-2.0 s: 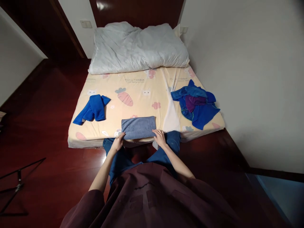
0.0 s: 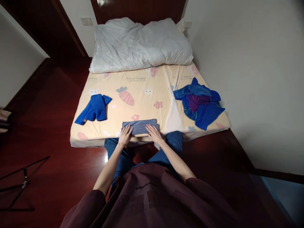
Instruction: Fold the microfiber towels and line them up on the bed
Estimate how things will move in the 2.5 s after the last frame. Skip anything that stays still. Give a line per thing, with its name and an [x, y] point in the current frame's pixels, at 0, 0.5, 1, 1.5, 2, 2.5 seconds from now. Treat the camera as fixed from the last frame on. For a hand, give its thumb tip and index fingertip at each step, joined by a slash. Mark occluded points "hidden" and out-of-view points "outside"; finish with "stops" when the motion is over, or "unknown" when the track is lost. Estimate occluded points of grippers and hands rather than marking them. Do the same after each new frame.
left hand: [130, 136]/[133, 127] [124, 135]/[128, 126] [123, 125]/[122, 121] [123, 123]/[122, 121] [127, 126]/[127, 117] [127, 129]/[128, 119]
right hand: [147, 133]/[144, 127] [155, 131]/[151, 125] [156, 123]/[155, 120] [154, 119]/[155, 117] [150, 121]/[146, 114] [148, 123]/[146, 118]

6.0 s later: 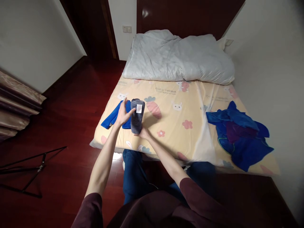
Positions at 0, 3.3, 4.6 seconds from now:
grey microfiber towel: [137, 116] [148, 127] [148, 127]
long teal-blue microfiber towel: [236, 118] [271, 125] [209, 136]
right hand: [134, 127]/[137, 123] outside [298, 142]/[281, 133]

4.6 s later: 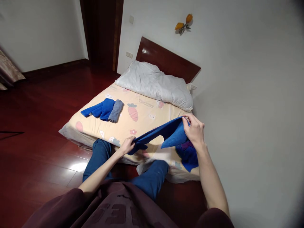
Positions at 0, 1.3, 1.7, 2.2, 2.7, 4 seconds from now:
long teal-blue microfiber towel: [164, 132] [124, 139] [136, 135] [155, 120] [150, 139] [147, 134]
left hand: [132, 143]/[135, 143] [91, 108]/[89, 108] [106, 103]/[105, 103] [119, 95]/[120, 95] [119, 106]/[116, 105] [113, 130]/[114, 131]
right hand: [184, 118]/[182, 117] [168, 158]/[168, 159] [186, 147]/[183, 147] [207, 139]/[205, 140] [206, 149]/[206, 150] [176, 158]/[174, 156]

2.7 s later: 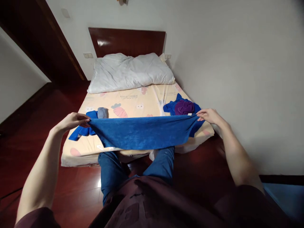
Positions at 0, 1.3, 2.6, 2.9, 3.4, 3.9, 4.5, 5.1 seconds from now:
left hand: [92, 120]/[91, 120] [107, 142]/[109, 141] [125, 133]/[124, 128] [124, 136]/[121, 130] stops
right hand: [194, 115]/[196, 115] [176, 134]/[174, 134] [138, 132]/[137, 126] [146, 131]/[147, 126] [167, 130]/[168, 126] [147, 126]/[149, 121] [154, 121]/[154, 118] [167, 121]/[169, 118]

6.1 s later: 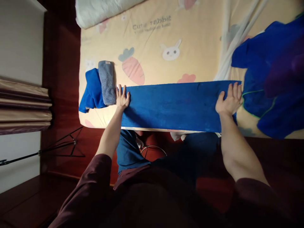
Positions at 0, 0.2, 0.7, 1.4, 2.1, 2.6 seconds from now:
left hand: [130, 92]/[125, 85] [130, 92]/[125, 85] [130, 92]/[123, 86] [130, 111]/[126, 103] [125, 133]/[120, 124] [127, 145]/[127, 138]
right hand: [223, 92]/[230, 84] [225, 91]/[231, 83] [227, 91]/[231, 85] [227, 91]/[237, 83] [191, 138]/[193, 128] [161, 148]/[162, 139]

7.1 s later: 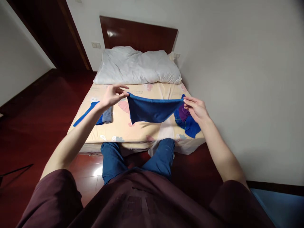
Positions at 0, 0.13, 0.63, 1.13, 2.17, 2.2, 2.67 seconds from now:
long teal-blue microfiber towel: [153, 110] [152, 116] [142, 112] [138, 112] [138, 123] [138, 123] [137, 126]
left hand: [131, 94]/[129, 89] [129, 102]/[127, 98] [124, 94]/[122, 92] [122, 121]/[121, 119] [123, 136]/[122, 138] stops
right hand: [182, 100]/[184, 98] [181, 105]/[182, 104] [161, 94]/[163, 95] [154, 121]/[155, 122] [150, 136]/[151, 138] stops

